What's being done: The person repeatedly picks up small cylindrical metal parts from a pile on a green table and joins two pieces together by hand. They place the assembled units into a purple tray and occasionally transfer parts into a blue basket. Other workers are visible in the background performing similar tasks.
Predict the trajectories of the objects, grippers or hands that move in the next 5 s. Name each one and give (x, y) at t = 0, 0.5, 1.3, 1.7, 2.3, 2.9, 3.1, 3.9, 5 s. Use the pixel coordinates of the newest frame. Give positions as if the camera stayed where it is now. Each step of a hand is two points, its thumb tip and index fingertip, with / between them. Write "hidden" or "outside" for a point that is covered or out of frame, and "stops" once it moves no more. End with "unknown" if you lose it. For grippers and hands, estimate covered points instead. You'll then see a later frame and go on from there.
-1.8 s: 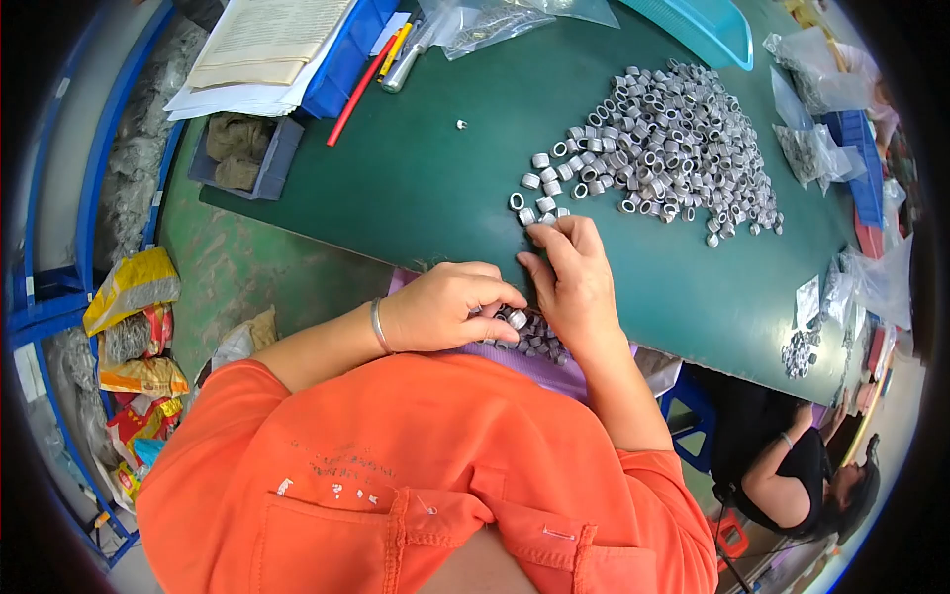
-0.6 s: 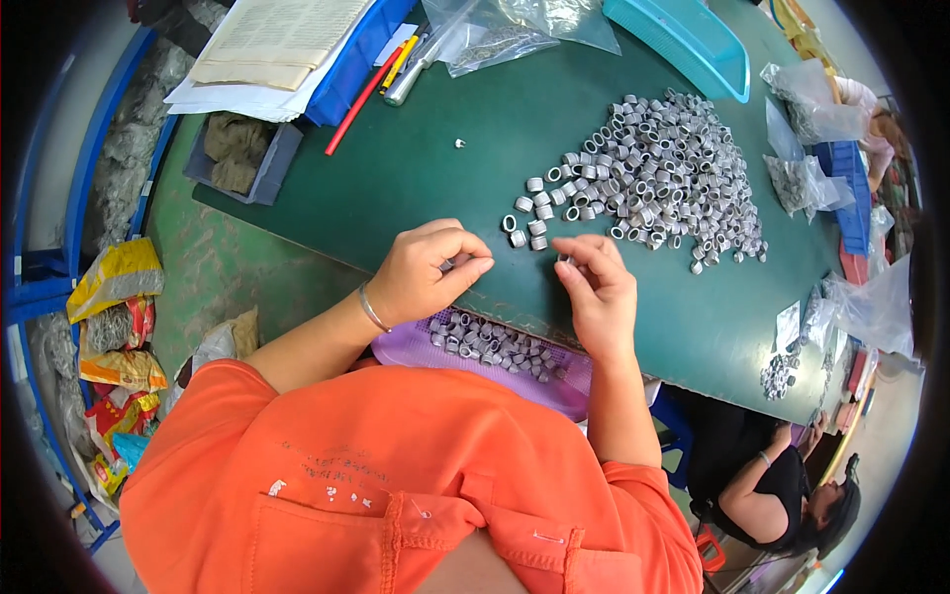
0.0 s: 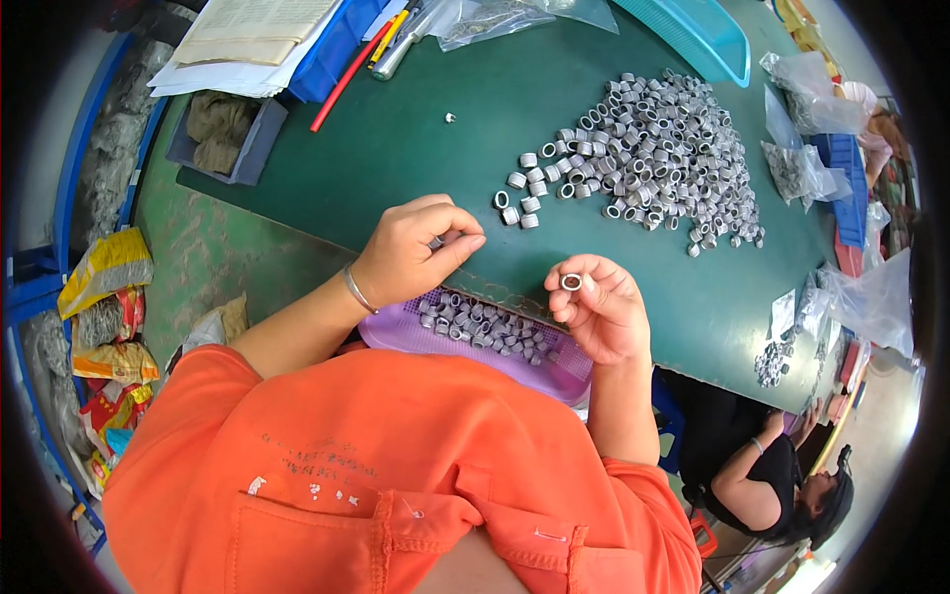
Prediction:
small grey metal sleeve: (570, 282) (503, 269) (477, 236) (475, 235) stops
small grey metal sleeve: (528, 220) (528, 220) (538, 257) (540, 265) hidden hidden hidden hidden hidden
small grey metal sleeve: (530, 203) (530, 203) (530, 203) (530, 203) (537, 235) (545, 271) hidden hidden hidden
small grey metal sleeve: (511, 215) (511, 215) (511, 215) (511, 215) (511, 215) (511, 215) (511, 215) (543, 296) hidden
left hand: (473, 239)/(470, 235) (502, 279)/(500, 259) (480, 244)/(475, 231) (477, 240)/(473, 227) (474, 235)/(468, 224) stops
right hand: (586, 275)/(566, 266) (531, 262)/(531, 256) (536, 272)/(563, 220) (559, 265)/(546, 249) (532, 222)/(527, 204) (556, 271)/(575, 250) (528, 260)/(514, 254) (539, 292)/(537, 292) (516, 206)/(508, 176)

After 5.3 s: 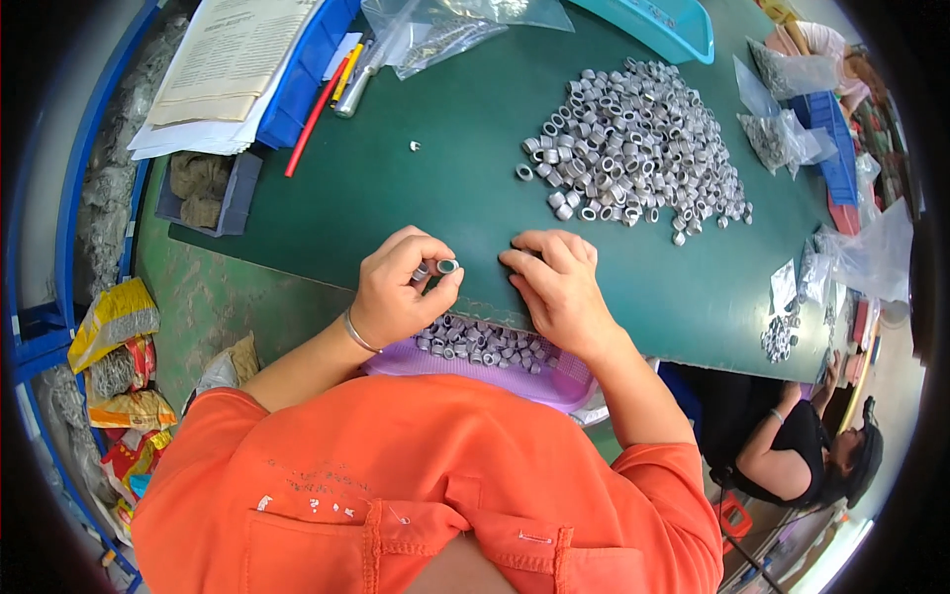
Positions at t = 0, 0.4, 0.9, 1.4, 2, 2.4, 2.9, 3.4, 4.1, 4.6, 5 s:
handful of small metal sleeves: (420, 273) (420, 268) (416, 269) (471, 308) (444, 247) (445, 250) (437, 254) hidden hidden (468, 316) (484, 305)
small grey metal sleeve: hidden (566, 234) (566, 234) (571, 248) (581, 284) hidden hidden hidden hidden hidden hidden
small grey metal sleeve: hidden (547, 284) (547, 284) (547, 284) (547, 284) (547, 284) (562, 305) (534, 321) (528, 339) (504, 324) hidden
small grey metal sleeve: hidden (556, 263) (556, 263) (556, 263) (556, 263) (556, 263) (556, 263) (556, 263) (556, 263) (565, 268) (561, 301)
left hand: (452, 265)/(445, 258) (451, 262)/(447, 256) (440, 261)/(440, 252) (497, 274)/(498, 300) (477, 245)/(472, 243) (477, 247)/(473, 244) (470, 250)/(466, 247) (521, 323)/(514, 325) (497, 337)/(501, 321) (491, 329)/(498, 314) (515, 320)/(511, 308)
right hand: (522, 278)/(514, 254) (589, 279)/(594, 259) (566, 282)/(610, 242) (575, 255)/(575, 230) (597, 286)/(579, 272) (558, 305)/(570, 299) (573, 308)/(570, 291) (538, 328)/(563, 310) (533, 344)/(535, 332) (568, 276)/(566, 258) (569, 306)/(560, 282)

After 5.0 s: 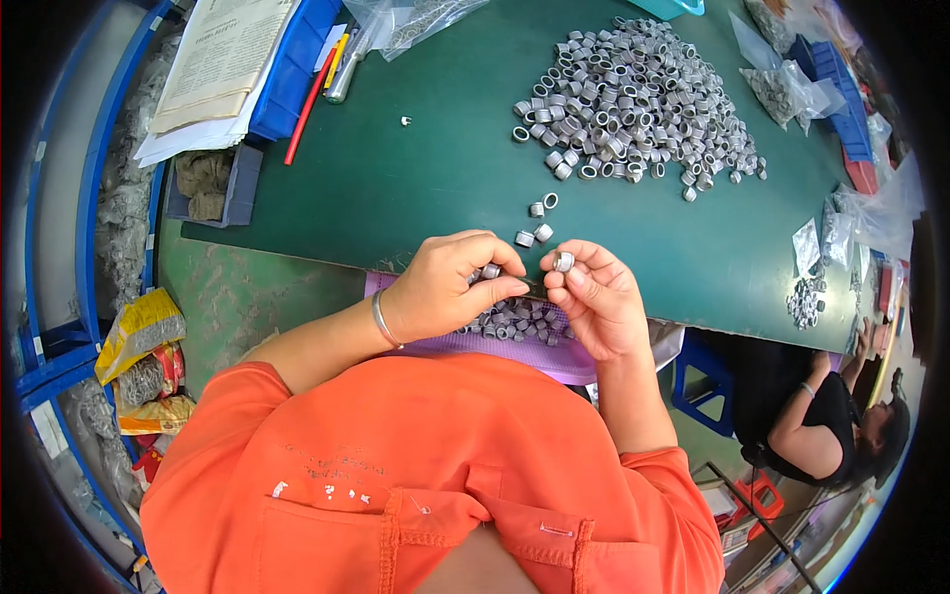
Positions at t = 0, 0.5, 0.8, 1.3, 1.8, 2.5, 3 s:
handful of small metal sleeves: (485, 272) (487, 270) (488, 269) (493, 278) (471, 263) (488, 160) hidden
small grey metal sleeve: (564, 261) (533, 297) hidden hidden hidden hidden hidden
small grey metal sleeve: (543, 232) (543, 232) (552, 237) (536, 287) hidden hidden hidden
small grey metal sleeve: (524, 238) (524, 238) (524, 238) (524, 238) (532, 257) (577, 225) (608, 203)
left hand: (519, 286)/(513, 273) (518, 300)/(520, 286) (513, 283)/(510, 275) (522, 294)/(521, 278) (504, 275)/(498, 261) (493, 125)/(516, 131) outside
right hand: (575, 267)/(564, 244) (552, 286)/(554, 272) (556, 248)/(558, 226) (556, 283)/(555, 264) (532, 270)/(546, 240) (588, 231)/(594, 214) (593, 231)/(600, 219)

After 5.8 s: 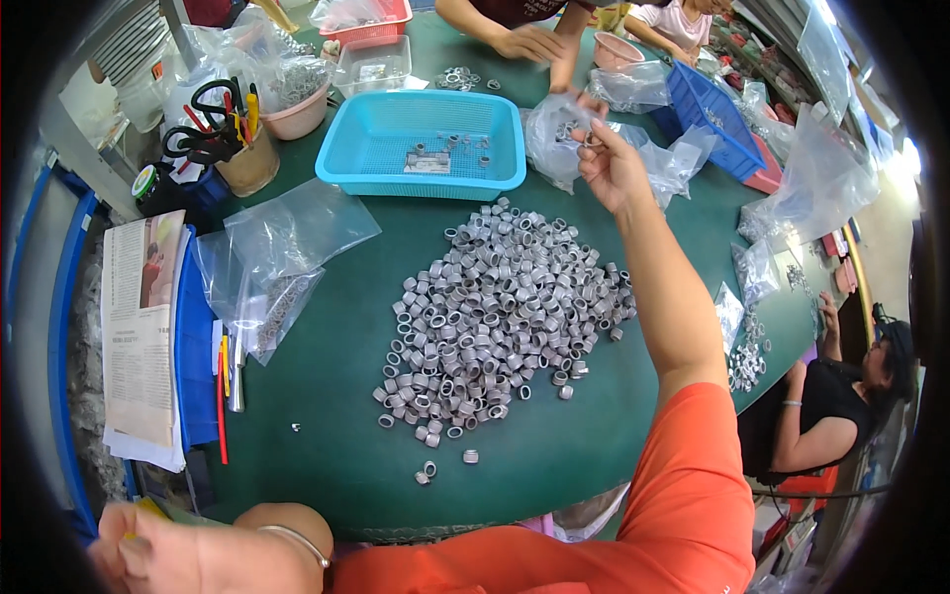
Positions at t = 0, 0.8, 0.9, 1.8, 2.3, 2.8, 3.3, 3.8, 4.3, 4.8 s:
shiny metal ring clip: (585, 140) hidden hidden hidden (593, 176) (598, 183) (576, 130) (580, 225) (570, 247) hidden
right hand: (593, 124)/(592, 141) (586, 109)/(581, 117) (569, 128)/(571, 128) (588, 123)/(585, 135) (610, 160)/(599, 176) (615, 178)/(602, 167) (600, 121)/(582, 121) (595, 198)/(579, 212) (585, 236)/(573, 237) (600, 143)/(599, 146)

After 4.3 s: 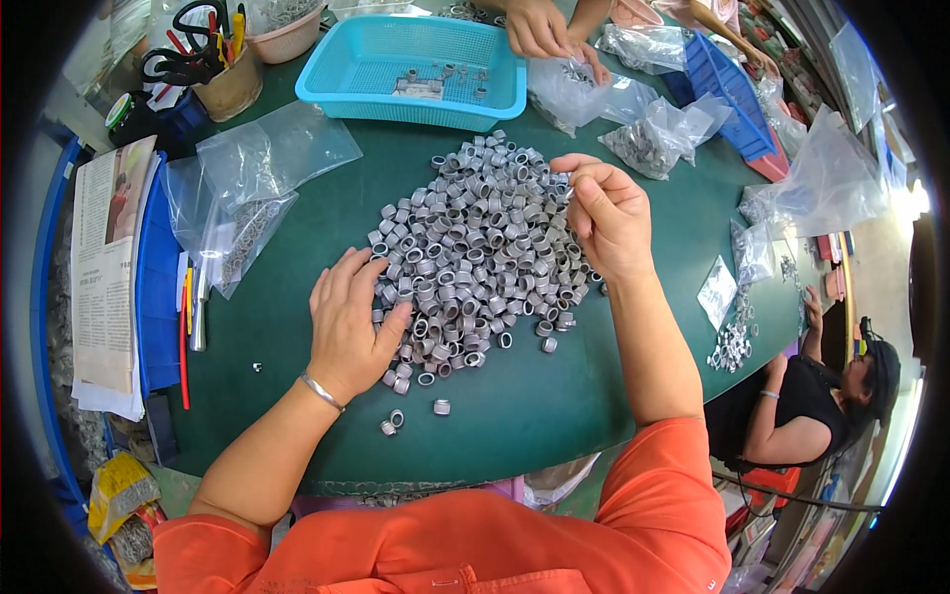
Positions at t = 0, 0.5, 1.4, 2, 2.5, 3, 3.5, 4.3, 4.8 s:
shiny metal ring clip: (568, 184) hidden hidden (601, 89) (595, 79) hidden hidden (600, 86) (601, 88)
right hand: (586, 174)/(573, 174) (610, 87)/(608, 90) (575, 88)/(577, 85) (604, 88)/(598, 91) (596, 75)/(592, 81) (570, 80)/(586, 55) (601, 71)/(600, 75) (605, 80)/(600, 67) (609, 79)/(596, 69)

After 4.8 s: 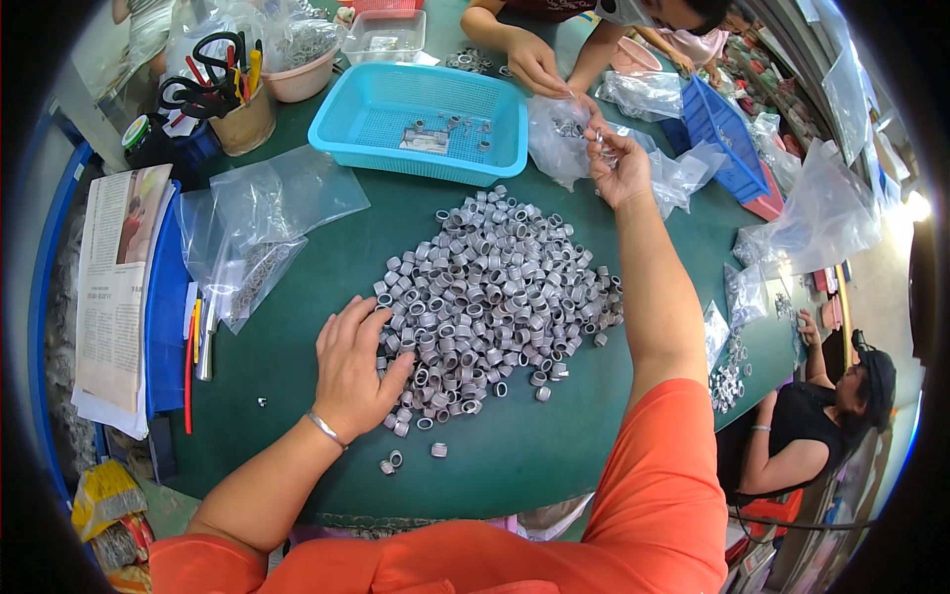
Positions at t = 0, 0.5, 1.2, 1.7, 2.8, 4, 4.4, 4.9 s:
shiny metal ring clip: (600, 141) hidden hidden (589, 131) (595, 131) (416, 426) (431, 477) (451, 501)
left hand: (406, 359)/(385, 314) (404, 357)/(384, 314) (402, 358)/(384, 314) (403, 356)/(385, 314) (406, 356)/(386, 313) (396, 405)/(411, 418) (419, 481)/(413, 469) (422, 518)/(410, 515)
right hand: (607, 132)/(596, 122) (576, 119)/(577, 127) (560, 128)/(564, 123) (596, 124)/(592, 121) (600, 127)/(598, 128) (470, 431)/(433, 419) (446, 480)/(444, 472) (428, 511)/(426, 517)

